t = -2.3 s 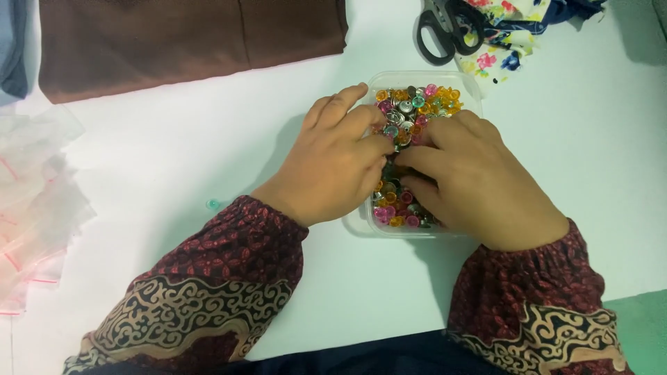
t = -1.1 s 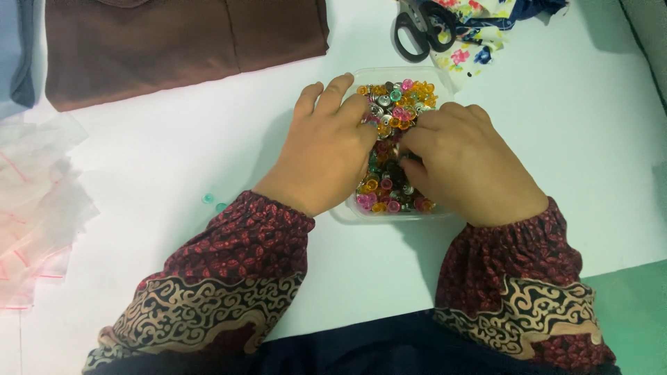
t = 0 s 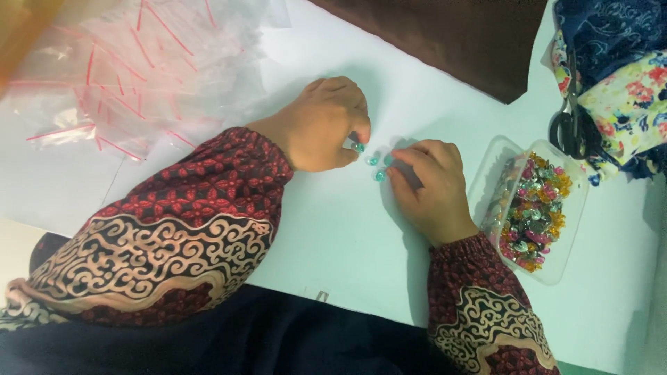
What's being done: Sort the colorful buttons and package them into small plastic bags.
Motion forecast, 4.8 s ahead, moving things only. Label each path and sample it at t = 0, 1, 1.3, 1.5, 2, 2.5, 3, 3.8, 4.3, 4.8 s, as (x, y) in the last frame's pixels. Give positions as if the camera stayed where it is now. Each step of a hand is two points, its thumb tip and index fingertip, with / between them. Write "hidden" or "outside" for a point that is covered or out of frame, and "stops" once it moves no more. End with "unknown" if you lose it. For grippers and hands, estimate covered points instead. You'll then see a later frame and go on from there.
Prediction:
teal translucent button: (359, 148) (398, 160) stops
teal translucent button: hidden hidden hidden hidden hidden hidden (511, 188) (427, 156) (371, 130) (373, 133)
teal translucent button: hidden hidden hidden hidden hidden (572, 180) (569, 187) (524, 210) (395, 146) (393, 149)
left hand: (353, 156)/(361, 144) (508, 187)/(517, 181) (505, 185)/(512, 186) (508, 182)/(513, 183) (509, 186)/(518, 179) (512, 190)/(515, 183) (511, 192)/(513, 184) (431, 162)/(434, 153) (371, 134)/(372, 133) (382, 139)/(376, 141)
right hand: (390, 163)/(394, 154) (556, 178)/(551, 169) (540, 186)/(537, 172) (541, 199)/(537, 188) (546, 217)/(523, 205) (580, 188)/(568, 174) (575, 196)/(565, 178) (516, 205)/(530, 205) (397, 152)/(390, 137) (392, 161)/(386, 140)

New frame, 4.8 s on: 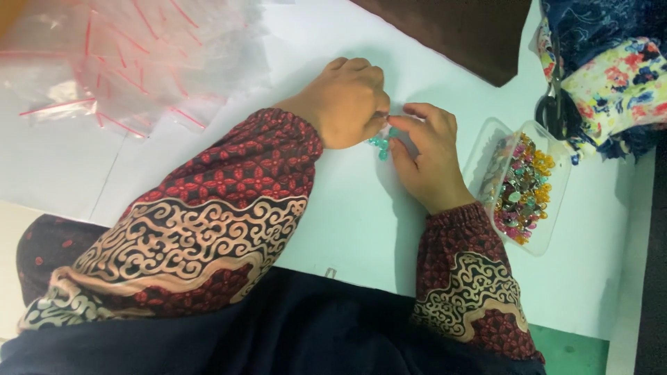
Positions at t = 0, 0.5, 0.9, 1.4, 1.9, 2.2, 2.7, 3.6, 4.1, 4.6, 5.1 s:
teal translucent button: hidden hidden hidden hidden hidden (536, 151) (523, 146) (544, 145) (405, 126) hidden hidden
teal translucent button: hidden hidden hidden hidden hidden hidden hidden hidden (465, 178) (400, 160) (395, 162)
left hand: (386, 121)/(379, 124) (390, 113)/(400, 101) (543, 174)/(542, 171) (509, 167)/(515, 166) (523, 167)/(528, 162) (533, 155)/(538, 149) (520, 150)/(528, 144) (535, 147)/(550, 144) (399, 129)/(407, 123) (366, 148)/(370, 144) (366, 158)/(367, 158)
right hand: (396, 142)/(390, 121) (559, 148)/(570, 139) (561, 168)/(553, 159) (539, 174)/(534, 164) (533, 176)/(534, 171) (551, 174)/(554, 167) (540, 184)/(527, 174) (567, 174)/(553, 164) (468, 181)/(463, 184) (398, 160)/(402, 154) (389, 166)/(396, 153)

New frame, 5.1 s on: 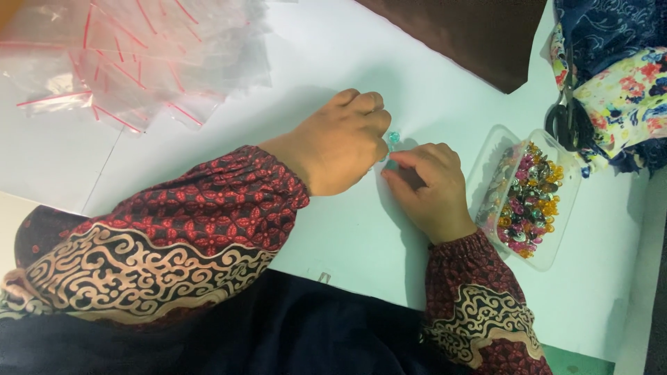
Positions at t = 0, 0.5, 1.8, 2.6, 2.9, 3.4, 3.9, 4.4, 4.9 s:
teal translucent button: (391, 165) hidden (374, 174) stops
teal translucent button: hidden hidden hidden hidden hidden hidden hidden (539, 207) (545, 183)
left hand: (361, 160)/(362, 160) (448, 194)/(430, 192) (522, 211)/(511, 212) (520, 218)/(527, 221) (527, 222)/(532, 220) (526, 223)/(529, 220) (538, 223)/(542, 220) (540, 208)/(547, 204) (546, 187)/(556, 181)
right hand: (385, 169)/(392, 156) (445, 196)/(457, 186) (540, 218)/(533, 215) (554, 224)/(576, 191) (567, 197)/(565, 182) (546, 202)/(541, 190) (559, 202)/(556, 194) (563, 216)/(537, 198) (571, 228)/(535, 201)

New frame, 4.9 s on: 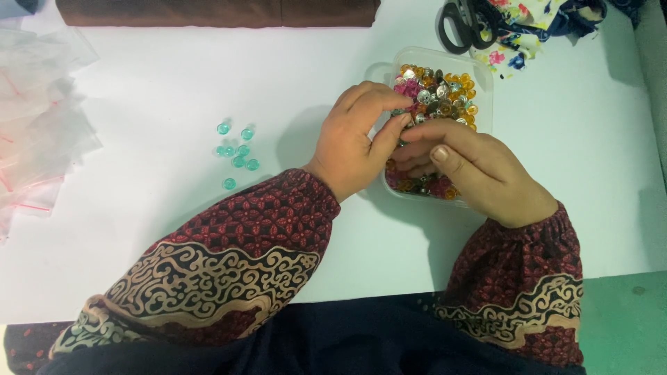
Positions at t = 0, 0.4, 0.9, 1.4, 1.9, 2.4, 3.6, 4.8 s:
teal translucent button: (399, 111) (397, 111) (400, 112) (398, 161) (158, 117) (217, 157) hidden hidden
teal translucent button: hidden hidden hidden hidden (227, 108) (244, 138) hidden hidden
left hand: (402, 115)/(410, 103) (401, 116)/(408, 102) (404, 117)/(410, 104) (399, 163)/(413, 146) (161, 121)/(164, 114) (218, 162)/(218, 159) (200, 143)/(234, 128) (206, 139)/(241, 125)
right hand: (436, 151)/(404, 135) (439, 124)/(420, 110) (403, 132)/(401, 135) (399, 131)/(395, 127) (233, 112)/(222, 101) (247, 140)/(237, 128) (269, 169)/(242, 115) (270, 148)/(245, 109)

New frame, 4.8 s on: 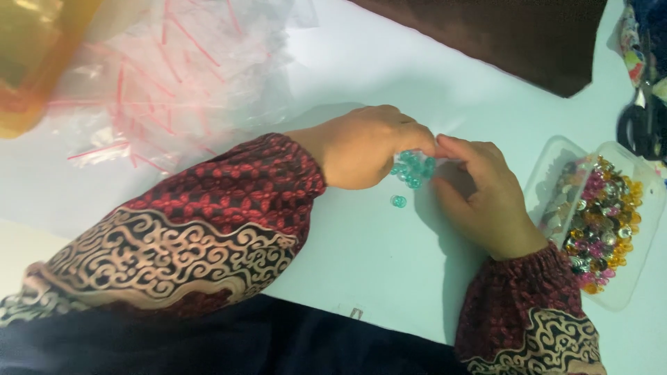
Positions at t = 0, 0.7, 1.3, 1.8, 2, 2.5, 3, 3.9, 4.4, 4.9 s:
small clear zip bag with red strip: hidden hidden hidden hidden (379, 24) (513, 86) (530, 65) (480, 103) (457, 118) (473, 120)
small clear zip bag with red strip: hidden hidden hidden hidden hidden (452, 73) (317, 41) (329, 43) stops
left hand: (388, 149)/(437, 154) (401, 137)/(425, 136) (297, 60)/(304, 60) (274, 19)/(279, 13) (302, 11)/(300, 3) (495, 80)/(485, 1) (304, 17)/outside (493, 130)/(498, 38) (466, 102)/(485, 66) (453, 100)/(490, 61)
right hand: (437, 180)/(441, 139) (457, 160)/(466, 129) (370, 119)/(363, 99) (336, 18)/(337, 12) (374, 38)/(379, 34) (507, 104)/(506, 102) (521, 90)/(508, 82) (487, 110)/(486, 92) (510, 131)/(488, 107) (484, 123)/(485, 129)

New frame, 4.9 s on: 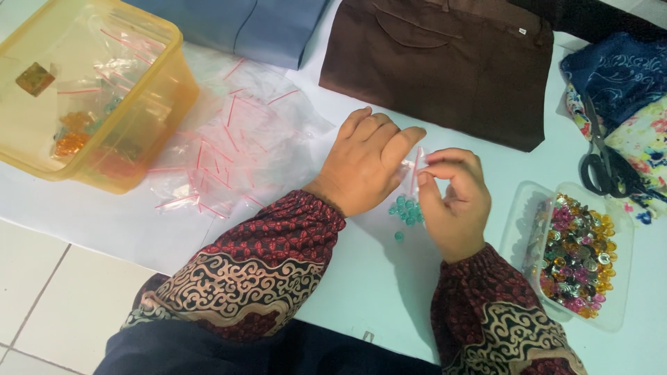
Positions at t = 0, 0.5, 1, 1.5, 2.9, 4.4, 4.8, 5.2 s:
small clear zip bag with red strip: (415, 172) (419, 142) (429, 139) (420, 142) (416, 139) (444, 146) (433, 145) (422, 177)
left hand: (403, 159)/(417, 132) (424, 172)/(418, 167) (420, 166)/(417, 167) (421, 166)/(417, 164) (417, 165)/(419, 164) (418, 162)/(419, 166) (414, 166)/(422, 156) (416, 181)/(443, 150)
right hand: (421, 173)/(422, 177) (441, 167)/(441, 170) (429, 167)/(425, 172) (425, 171)/(424, 172) (425, 169)/(419, 169) (418, 173)/(423, 176) (421, 173)/(422, 171) (425, 180)/(428, 180)

